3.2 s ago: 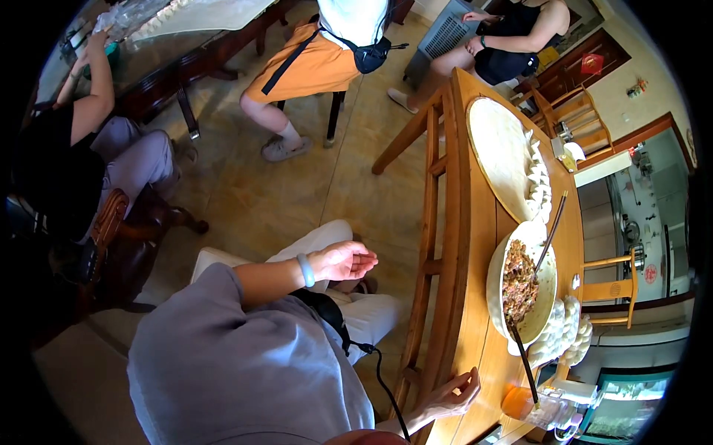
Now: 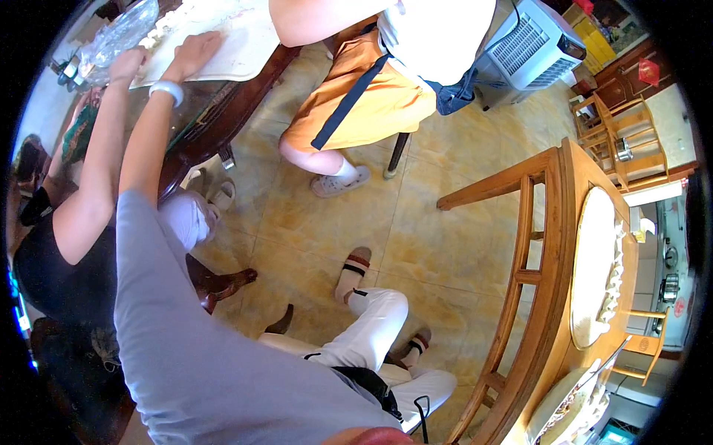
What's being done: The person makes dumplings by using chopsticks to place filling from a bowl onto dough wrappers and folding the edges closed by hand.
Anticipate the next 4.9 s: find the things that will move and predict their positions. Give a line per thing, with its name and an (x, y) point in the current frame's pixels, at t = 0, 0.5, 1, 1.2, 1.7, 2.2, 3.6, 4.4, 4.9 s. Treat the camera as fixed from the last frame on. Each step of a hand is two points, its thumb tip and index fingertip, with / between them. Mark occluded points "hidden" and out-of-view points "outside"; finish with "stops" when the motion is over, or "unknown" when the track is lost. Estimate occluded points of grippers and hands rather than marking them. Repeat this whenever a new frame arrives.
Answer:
round white dumpling wrapper: hidden hidden hidden hidden (217, 67) (433, 393) (543, 437) (560, 428) (560, 438)
pair of dark gold-capped chopsticks: outside outside outside outside outside outside (566, 419) (565, 413) (571, 426)

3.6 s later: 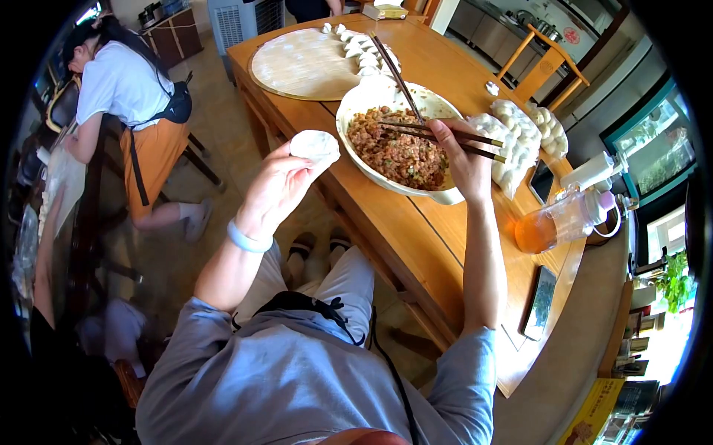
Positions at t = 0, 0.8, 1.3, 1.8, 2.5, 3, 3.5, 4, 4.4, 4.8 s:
round white dumpling wrapper: (314, 149) (318, 122) (374, 130) (374, 132) (370, 133) (341, 122) stops
pair of dark gold-capped chopsticks: (442, 137) (452, 142) (473, 137) (462, 143) (472, 137) (459, 151) (454, 146) (450, 149) (451, 149) (461, 148)
left hand: (309, 163)/(325, 137) (311, 134)/(329, 110) (361, 139)/(380, 119) (361, 143)/(382, 119) (355, 145)/(379, 119) (331, 134)/(352, 108) (326, 133)/(346, 107) stops
right hand: (437, 124)/(434, 125) (470, 123)/(459, 125) (500, 121)/(487, 121) (504, 122)/(487, 127) (513, 121)/(497, 123) (462, 126)/(457, 132) (462, 124)/(453, 131) (460, 123)/(449, 133) (471, 124)/(461, 131) (477, 124)/(467, 131)

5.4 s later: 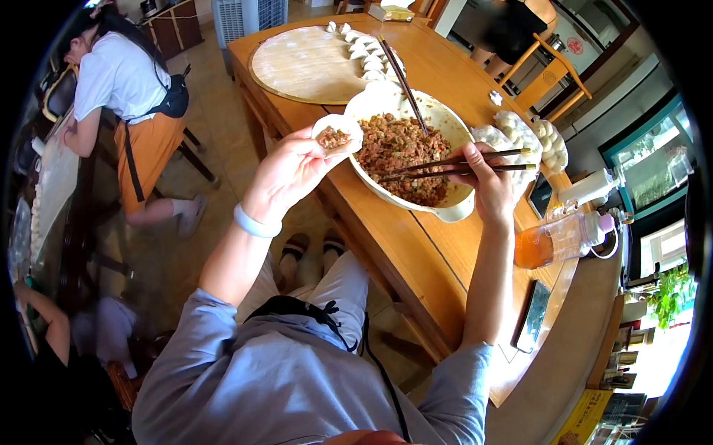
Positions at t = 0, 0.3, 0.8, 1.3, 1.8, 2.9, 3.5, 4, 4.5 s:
round white dumpling wrapper: (337, 137) (335, 138) (337, 140) (334, 138) (335, 136) (345, 143) (370, 157) stops
pair of dark gold-capped chopsticks: (458, 167) (447, 164) (466, 154) (464, 159) (444, 182) (479, 152) (468, 158) stops
right hand: (471, 143)/(460, 152) (466, 142)/(454, 152) (492, 139)/(478, 145) (477, 142)/(467, 143) (425, 180)/(429, 168) (513, 139)/(496, 143) (506, 139)/(489, 143) (507, 140)/(489, 141) (513, 141)/(493, 141)

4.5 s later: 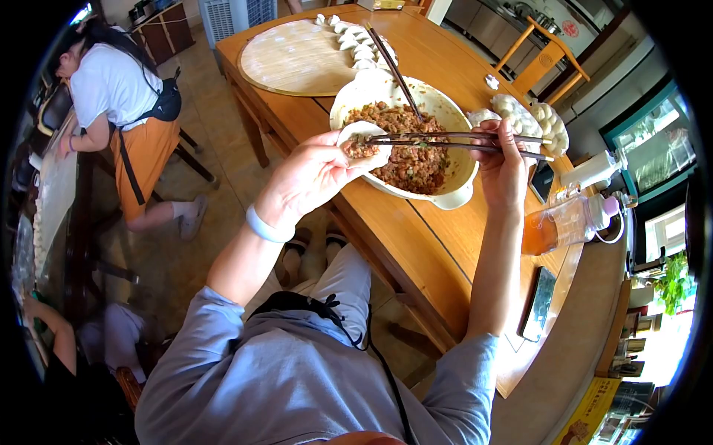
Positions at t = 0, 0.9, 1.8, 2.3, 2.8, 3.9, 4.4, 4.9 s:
round white dumpling wrapper: (363, 146) (363, 148) (348, 140) (340, 136) (340, 136) (355, 145) stops
right hand: (509, 122)/(488, 123) (503, 119)/(485, 123) (486, 127)/(475, 131) (499, 124)/(483, 130) (503, 124)/(486, 125) (513, 124)/(491, 120) (503, 129)/(478, 124) (512, 127)/(490, 124)

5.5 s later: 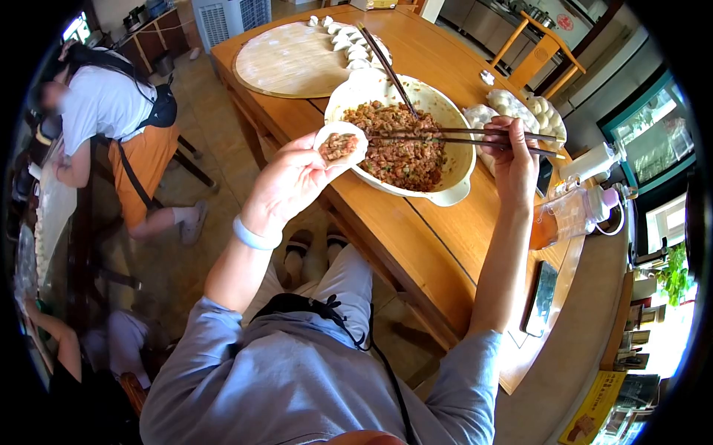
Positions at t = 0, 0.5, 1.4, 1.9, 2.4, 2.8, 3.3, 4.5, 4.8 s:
pair of dark gold-capped chopsticks: (466, 137) (463, 146) (466, 137) (458, 145) (458, 145) (468, 139) (461, 141) (442, 140) (439, 140)
right hand: (517, 121)/(496, 121) (487, 123)/(474, 126) (505, 118)/(487, 120) (486, 121)/(470, 123) (483, 122)/(469, 124) (504, 121)/(486, 120) (492, 122)/(477, 121) (495, 117)/(469, 118) (493, 117)/(469, 117)

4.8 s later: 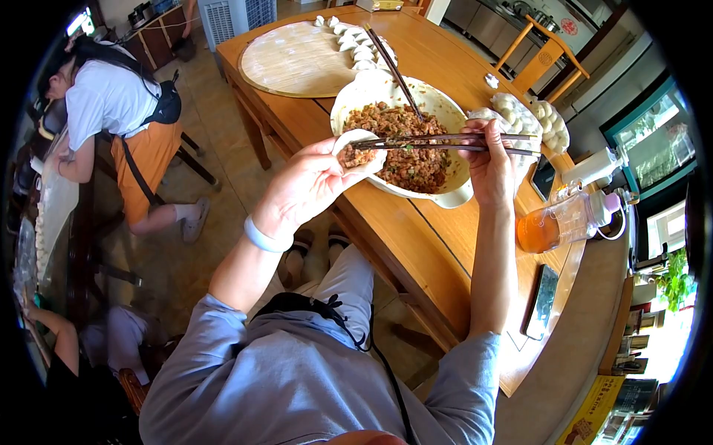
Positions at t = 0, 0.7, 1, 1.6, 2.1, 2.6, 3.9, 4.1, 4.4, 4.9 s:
round white dumpling wrapper: (359, 154) (323, 162) (293, 173) (273, 187) (291, 187) (304, 196) (338, 167) (344, 161) (343, 147) (360, 152)
pair of dark gold-capped chopsticks: (444, 142) (485, 150) (480, 170) (472, 195) (457, 204) (457, 204) (469, 198) (468, 178) (499, 156) (456, 157)
left hand: (341, 174)/(370, 138) (309, 185)/(336, 146) (279, 197)/(309, 157) (264, 209)/(290, 169) (276, 209)/(308, 173) (291, 209)/(317, 182) (322, 184)/(347, 154) (331, 176)/(355, 145) (331, 164)/(356, 132) (348, 173)/(374, 135)
right hand: (499, 121)/(474, 121) (495, 127)/(488, 134) (499, 153)/(488, 158) (485, 184)/(477, 188) (403, 247)/(408, 241) (333, 229)/(318, 214) (482, 202)/(493, 194) (455, 163)/(457, 163) (510, 138)/(498, 149) (498, 142)/(475, 149)

